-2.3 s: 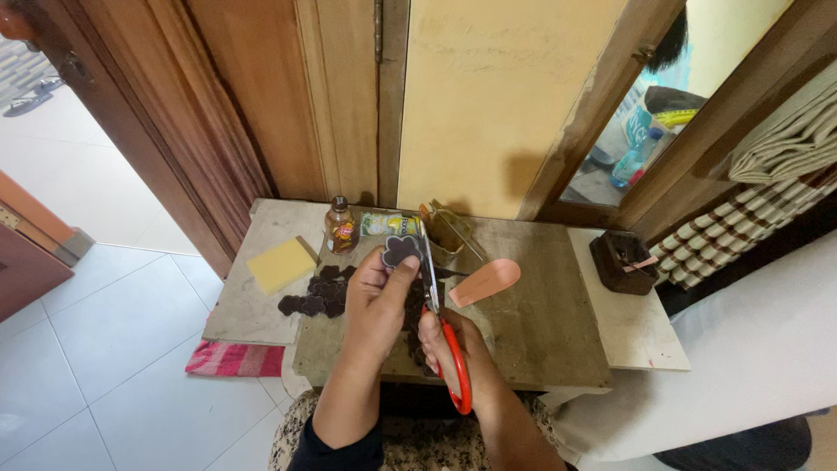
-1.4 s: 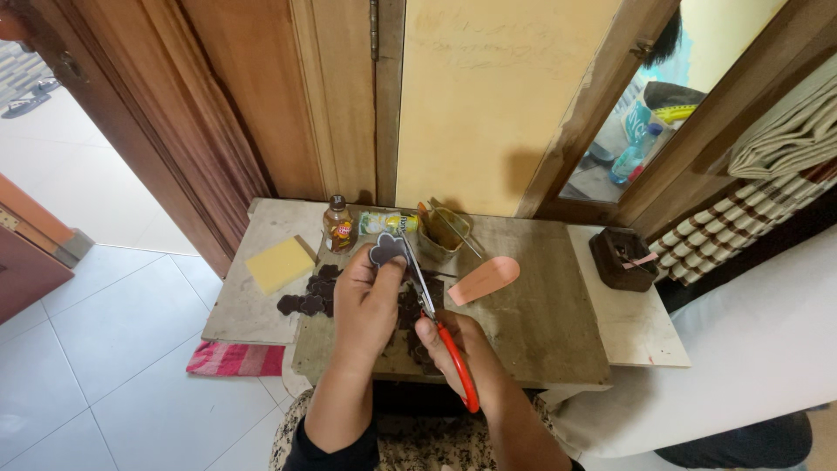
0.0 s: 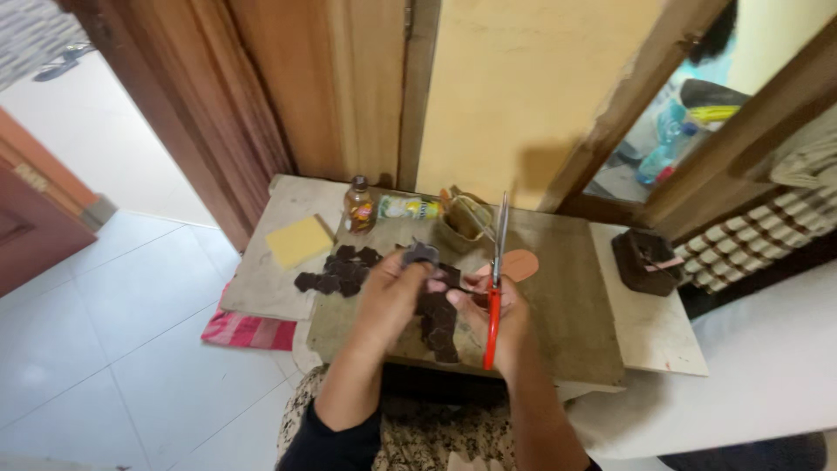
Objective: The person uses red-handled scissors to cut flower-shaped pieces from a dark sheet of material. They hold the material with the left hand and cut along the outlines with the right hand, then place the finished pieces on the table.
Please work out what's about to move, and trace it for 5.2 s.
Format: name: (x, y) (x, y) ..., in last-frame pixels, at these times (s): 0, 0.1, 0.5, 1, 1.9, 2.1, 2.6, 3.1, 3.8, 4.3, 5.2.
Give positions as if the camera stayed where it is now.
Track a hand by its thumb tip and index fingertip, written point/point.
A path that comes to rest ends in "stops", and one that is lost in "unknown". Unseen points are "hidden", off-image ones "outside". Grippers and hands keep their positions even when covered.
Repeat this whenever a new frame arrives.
red-handled scissors: (496, 285) (487, 292) (500, 283) (497, 285) (528, 237) (516, 248) (502, 267) (524, 264) (469, 297) (449, 308) (449, 307)
dark flower-shaped piece: (420, 256) (431, 263) (367, 247) (317, 273) hidden hidden hidden hidden hidden hidden hidden
dark strip with flower outlines: (445, 280) (450, 291) (450, 299) (448, 299) (473, 242) (468, 250) (423, 244) (426, 248) (371, 232) stops
left hand: (424, 267)/(435, 264) (434, 270)/(442, 268) (379, 252)/(382, 251) (338, 269)/(296, 267) (471, 280)/(480, 220) (465, 289)/(469, 218) (419, 236)/(442, 207) (426, 250)/(452, 235) (413, 239)/(420, 244) (410, 239)/(412, 235) (412, 249)/(415, 246)
right hand: (456, 295)/(474, 291) (453, 305)/(469, 294) (467, 296)/(480, 277) (463, 294)/(470, 291) (484, 236)/(488, 243) (478, 252)/(478, 253) (461, 264)/(472, 268) (477, 269)/(490, 264) (437, 296)/(441, 294) (418, 314)/(424, 316) (437, 310)/(431, 328)

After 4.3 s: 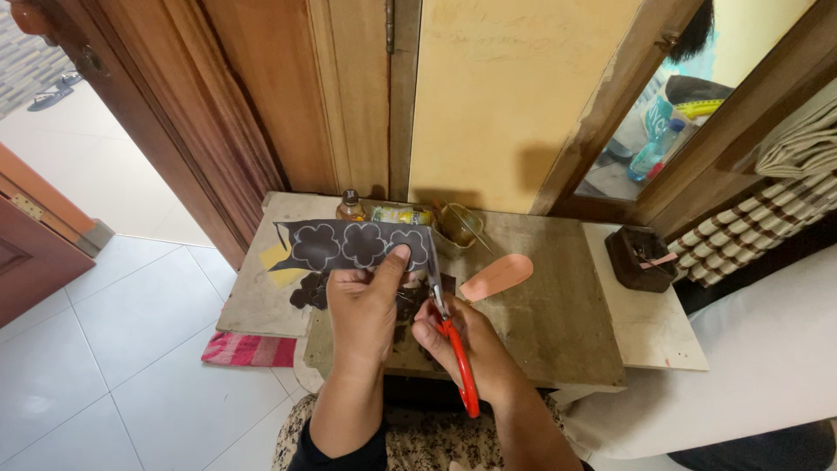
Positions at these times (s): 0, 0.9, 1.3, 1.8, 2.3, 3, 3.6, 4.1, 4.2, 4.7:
dark strip with flower outlines: (358, 245) (358, 251) (357, 253) (353, 255) (362, 260) (359, 240) (370, 231) (387, 227) (388, 228) (385, 221)
left hand: (402, 250)/(403, 246) (404, 260)/(407, 257) (416, 264)/(418, 264) (412, 267)/(415, 271) (410, 262)/(408, 257) (407, 251)/(405, 245) (412, 258)/(409, 249) (422, 257)/(430, 256) (420, 257)/(429, 254) (406, 255)/(419, 251)
right hand: (414, 325)/(421, 326) (432, 320)/(429, 337) (431, 328)/(429, 341) (437, 327)/(443, 350) (438, 322)/(437, 340) (433, 318)/(434, 337) (436, 317)/(439, 338) (448, 316)/(438, 338) stops

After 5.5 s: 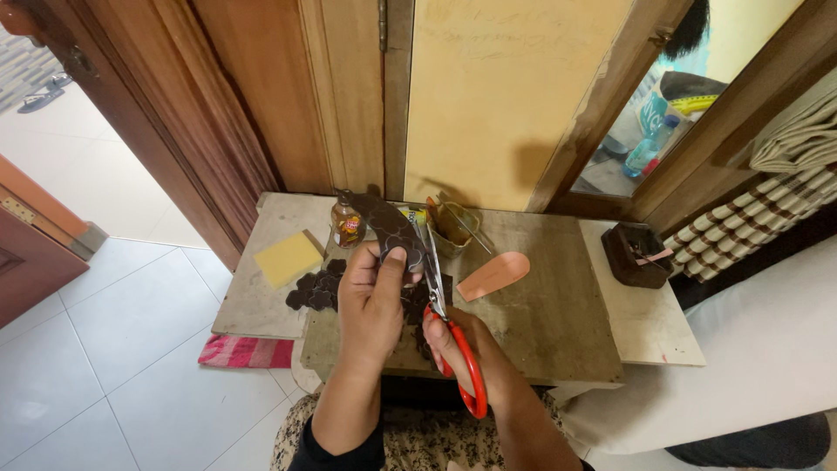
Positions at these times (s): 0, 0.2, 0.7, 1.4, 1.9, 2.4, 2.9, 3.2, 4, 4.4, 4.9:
dark strip with flower outlines: (388, 225) (383, 218) (387, 215) (388, 217) (410, 216) (411, 218) (425, 219) (412, 226) (395, 226) (408, 221) (410, 225)
left hand: (397, 250)/(406, 256) (394, 255)/(401, 257) (397, 255)/(402, 260) (395, 257)/(400, 260) (405, 256)/(420, 266) (403, 260)/(413, 270) (417, 266)/(424, 276) (412, 265)/(411, 264) (419, 265)/(417, 260) (413, 261)/(417, 259) (403, 265)/(407, 262)

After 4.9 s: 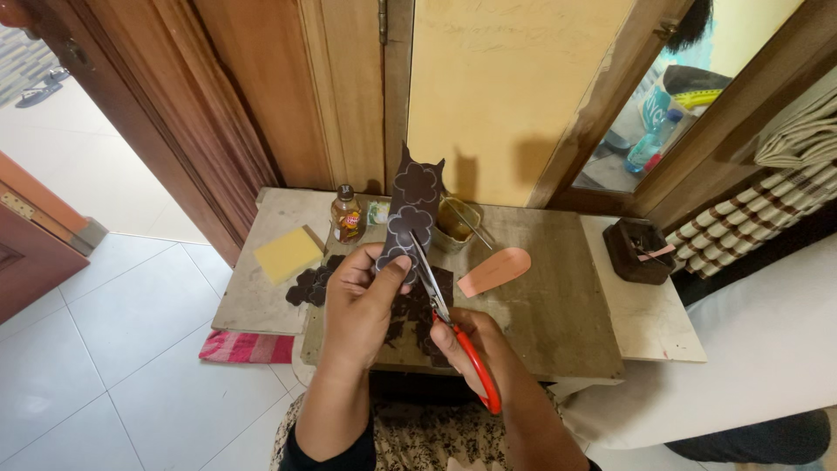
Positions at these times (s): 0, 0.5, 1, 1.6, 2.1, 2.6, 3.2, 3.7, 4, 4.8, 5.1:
dark strip with flower outlines: (411, 221) (442, 210) (438, 222) (435, 229) (449, 239) (459, 246) (454, 237) (454, 234) (449, 234) (445, 238) (435, 235)
left hand: (404, 261)/(407, 258) (416, 253)/(426, 256) (408, 256)/(416, 264) (402, 253)/(408, 260) (413, 262)/(420, 266) (418, 267)/(426, 273) (414, 264)/(418, 270) (417, 262)/(423, 268) (414, 261)/(420, 266) (405, 262)/(413, 269) (400, 258)/(411, 268)

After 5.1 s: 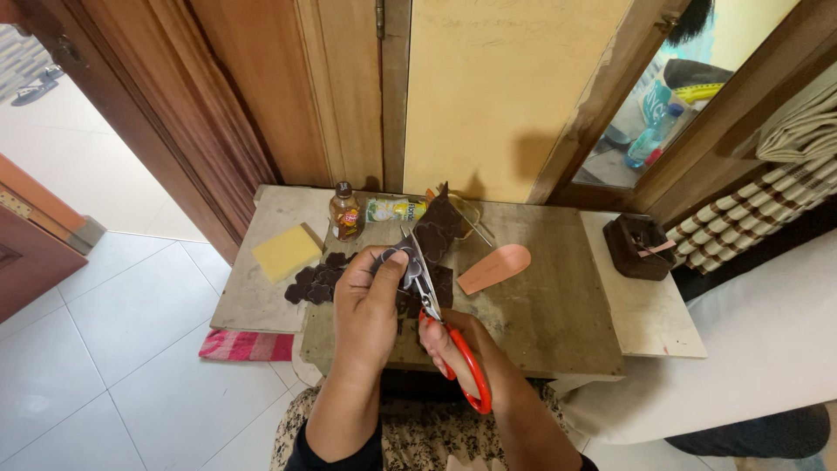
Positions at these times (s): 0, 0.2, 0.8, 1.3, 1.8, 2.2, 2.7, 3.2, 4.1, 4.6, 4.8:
red-handled scissors: (432, 309) (432, 309) (435, 308) (435, 311) (450, 300) (441, 305) stops
dark strip with flower outlines: (434, 233) (436, 230) (440, 234) (438, 238) (468, 226) (468, 254) (461, 270) (465, 283) (456, 286) (455, 286) (461, 274)
left hand: (399, 256)/(410, 266) (400, 256)/(411, 262) (405, 260)/(414, 265) (397, 261)/(404, 266) (421, 258)/(432, 252) (409, 262)/(419, 263) (399, 262)/(410, 265) (412, 265)/(422, 268) (399, 253)/(408, 264) (405, 259)/(412, 270) (416, 266)/(422, 274)
right hand: (433, 324)/(433, 348) (433, 321)/(434, 348) (436, 320)/(432, 347) (432, 325)/(434, 346) (443, 310)/(440, 335) (437, 320)/(431, 338) (435, 326)/(436, 342) (432, 325)/(428, 337) (431, 325)/(432, 338) (429, 326)/(427, 339) (441, 320)/(438, 344)

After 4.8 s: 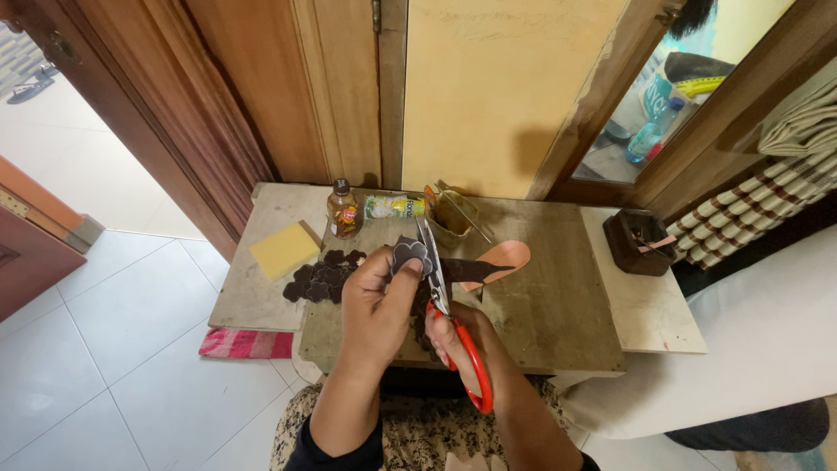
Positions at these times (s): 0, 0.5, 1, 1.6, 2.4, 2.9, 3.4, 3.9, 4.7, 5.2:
red-handled scissors: (441, 304) (443, 301) (467, 287) (439, 316) (435, 308) (436, 307) (440, 305) (438, 313) (440, 308) (444, 303)
dark strip with flower outlines: (460, 271) (437, 308) (412, 345) stops
dark flower-shaped piece: hidden (410, 249) (395, 248) (394, 254) (395, 247) (398, 248) (410, 252) (399, 255) (411, 267) (418, 261)
left hand: (415, 264)/(421, 271) (413, 258)/(421, 269) (399, 253)/(395, 246) (394, 255)/(399, 248) (402, 257)/(403, 260) (405, 260)/(410, 262) (414, 263)/(422, 269) (403, 264)/(410, 274) (417, 269)/(420, 273) (422, 263)/(425, 272)
right hand: (440, 317)/(437, 341) (439, 311)/(437, 336) (449, 290)/(441, 300) (416, 327)/(422, 334) (429, 319)/(425, 341) (431, 317)/(432, 343) (441, 316)/(434, 343) (432, 327)/(432, 342) (443, 320)/(438, 346) (440, 315)/(434, 338)

